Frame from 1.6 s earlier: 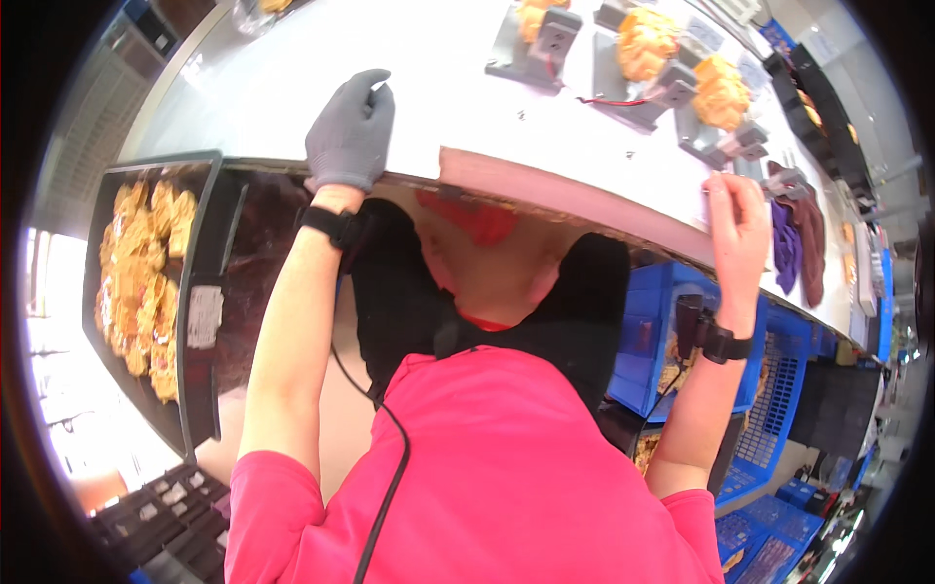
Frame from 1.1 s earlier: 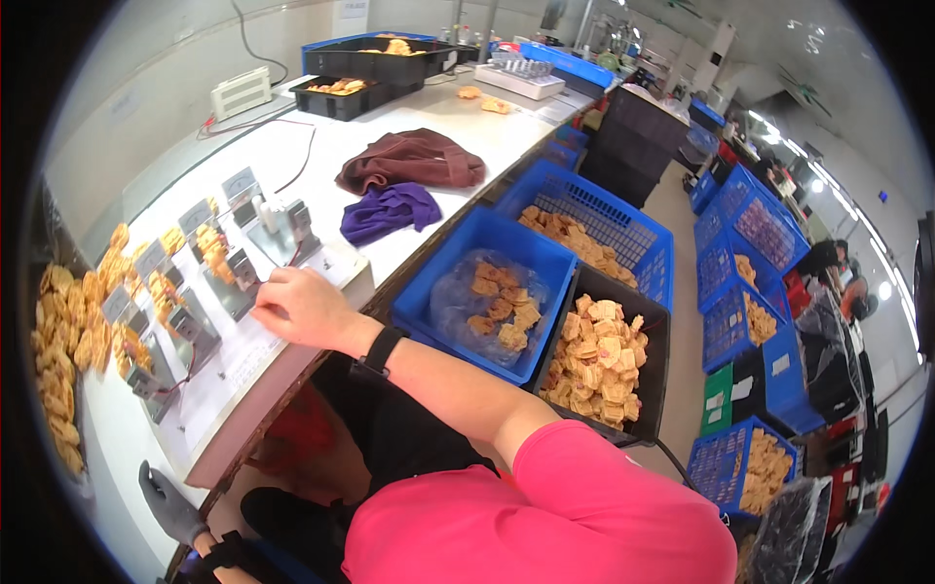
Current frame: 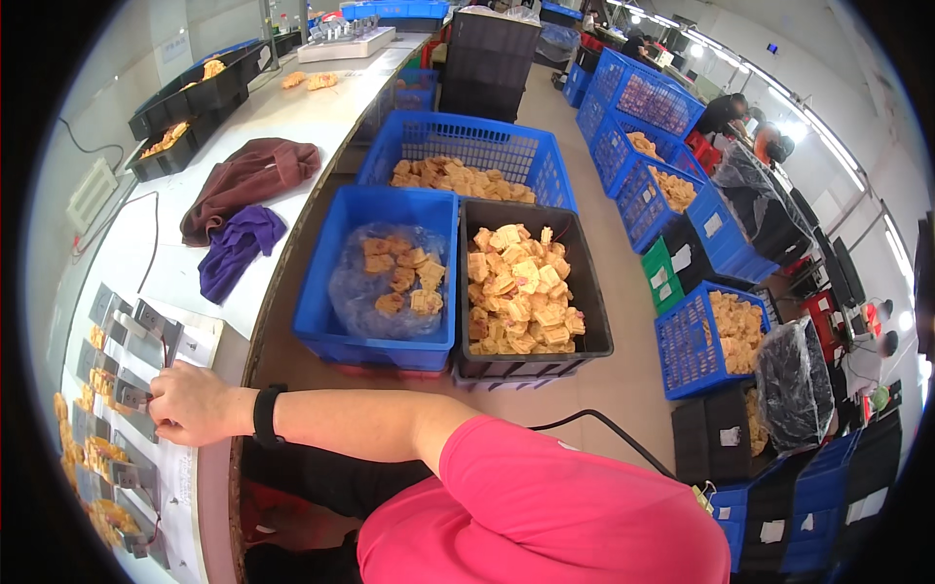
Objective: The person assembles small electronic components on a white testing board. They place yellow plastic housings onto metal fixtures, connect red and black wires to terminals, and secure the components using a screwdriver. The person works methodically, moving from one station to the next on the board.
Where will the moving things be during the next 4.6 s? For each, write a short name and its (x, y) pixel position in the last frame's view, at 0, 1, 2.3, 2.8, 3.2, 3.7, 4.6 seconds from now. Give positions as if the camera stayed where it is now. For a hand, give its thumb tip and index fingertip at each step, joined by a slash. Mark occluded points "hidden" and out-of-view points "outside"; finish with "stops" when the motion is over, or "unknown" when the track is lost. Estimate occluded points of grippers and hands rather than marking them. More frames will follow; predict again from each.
right hand: (170, 431)/(173, 424) (200, 415)/(186, 412) (195, 408)/(189, 402) (192, 471)/(176, 465) (193, 478)/(184, 476) (177, 456)/(168, 451) (191, 396)/(193, 390)

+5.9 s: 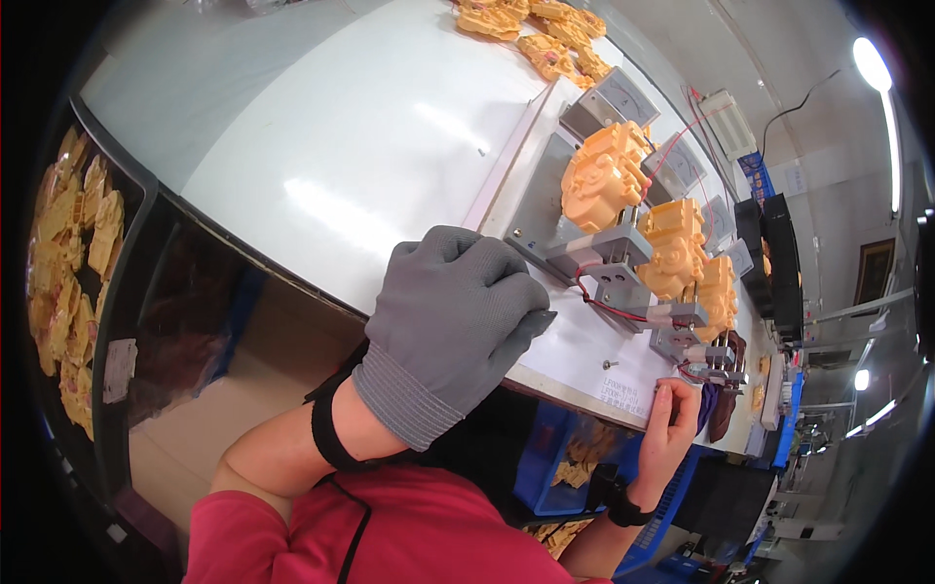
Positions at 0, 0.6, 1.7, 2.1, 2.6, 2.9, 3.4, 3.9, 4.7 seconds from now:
left hand: (533, 318)/(530, 305) (528, 319)/(526, 307) (523, 318)/(521, 305) (523, 317)/(520, 303) (509, 311)/(511, 301) (493, 307)/(495, 294) (515, 318)/(520, 306) (534, 316)/(523, 303) (542, 307)/(532, 295)

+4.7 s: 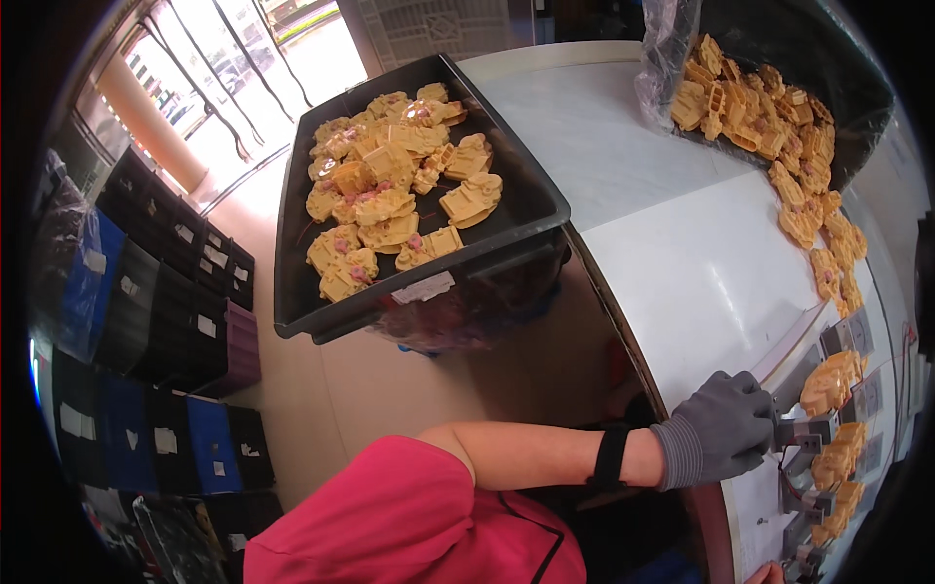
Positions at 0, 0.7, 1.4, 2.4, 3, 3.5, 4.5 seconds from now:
left hand: (750, 458)/(750, 446) (752, 457)/(748, 445) (752, 458)/(750, 445) (715, 409)/(723, 401) (716, 379)/(720, 368) (718, 374)/(719, 361) (714, 385)/(718, 374)

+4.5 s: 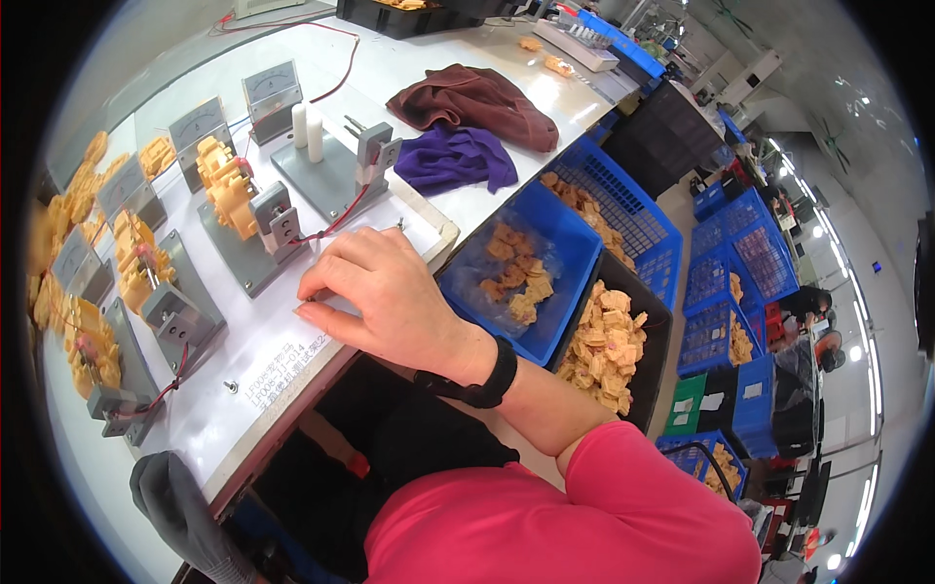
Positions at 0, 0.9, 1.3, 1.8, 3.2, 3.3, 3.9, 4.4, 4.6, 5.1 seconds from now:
left hand: (171, 470)/(164, 457) (172, 470)/(167, 460) (170, 466)/(164, 457) (173, 466)/(166, 456) (192, 460)/(180, 456) stops
right hand: (313, 314)/(316, 298) (311, 313)/(320, 299) (313, 310)/(317, 296) (319, 299)/(325, 291) (332, 291)/(333, 284) (332, 291)/(331, 284) (252, 378)/(245, 369) (255, 378)/(247, 373) (261, 380)/(250, 369) (264, 382)/(250, 373)

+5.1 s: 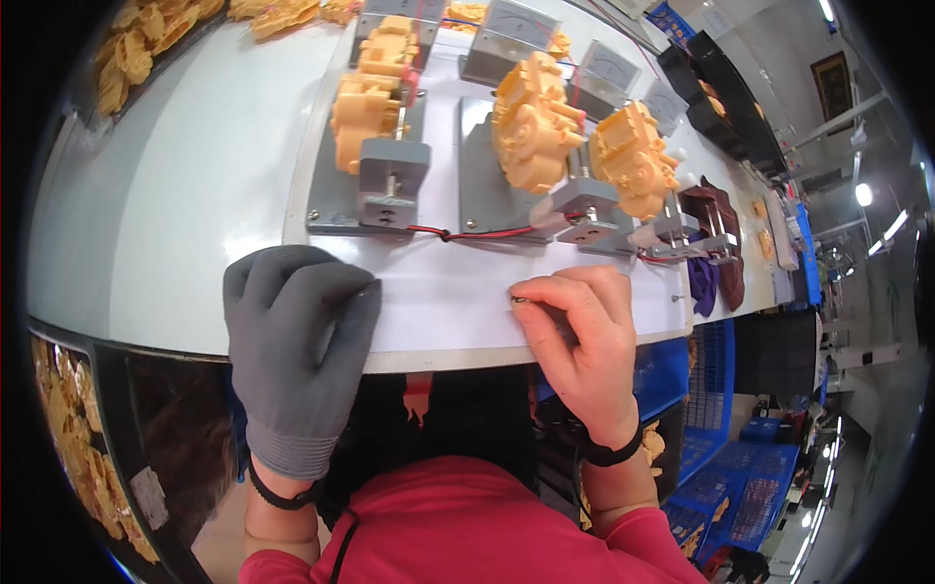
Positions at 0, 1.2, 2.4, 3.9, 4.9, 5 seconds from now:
right hand: (515, 310)/(523, 295) (511, 319)/(535, 291) (382, 273)/(390, 186) (492, 322)/(511, 299) (506, 318)/(519, 297) (508, 315)/(521, 296)

